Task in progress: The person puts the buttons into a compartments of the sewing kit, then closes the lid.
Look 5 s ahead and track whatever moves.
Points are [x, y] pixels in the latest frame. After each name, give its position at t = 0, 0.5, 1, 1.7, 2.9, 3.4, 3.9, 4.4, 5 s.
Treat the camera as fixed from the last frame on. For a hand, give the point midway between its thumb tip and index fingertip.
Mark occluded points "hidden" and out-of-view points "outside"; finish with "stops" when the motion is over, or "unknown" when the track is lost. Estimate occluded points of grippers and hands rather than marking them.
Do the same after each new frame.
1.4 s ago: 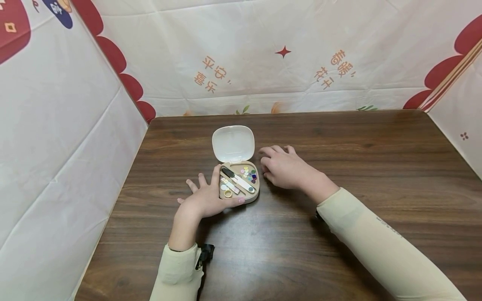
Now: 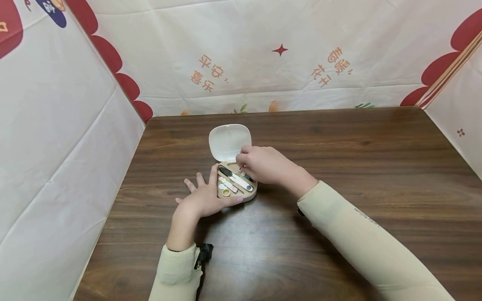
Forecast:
white sewing kit case with hinged lid: [233, 170] [233, 170] [233, 170] [233, 170] [247, 169] [247, 170] [247, 172] [248, 174] [248, 180]
right hand: [252, 169] [245, 165] [252, 155] [269, 155] [268, 134] [267, 138] [268, 142] [267, 147] [265, 157]

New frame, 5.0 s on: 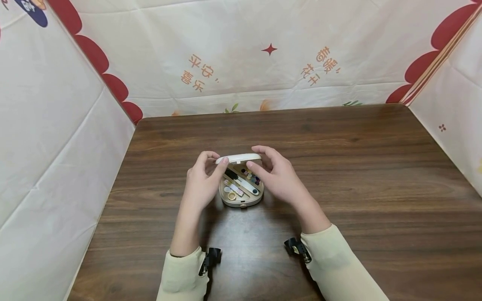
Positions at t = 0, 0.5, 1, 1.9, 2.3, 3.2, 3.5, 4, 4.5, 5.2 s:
left hand: [232, 159] [238, 167] [240, 175] [242, 184] [243, 186] [240, 186] [241, 187] stops
right hand: [257, 156] [251, 168] [249, 176] [249, 184] [249, 186] stops

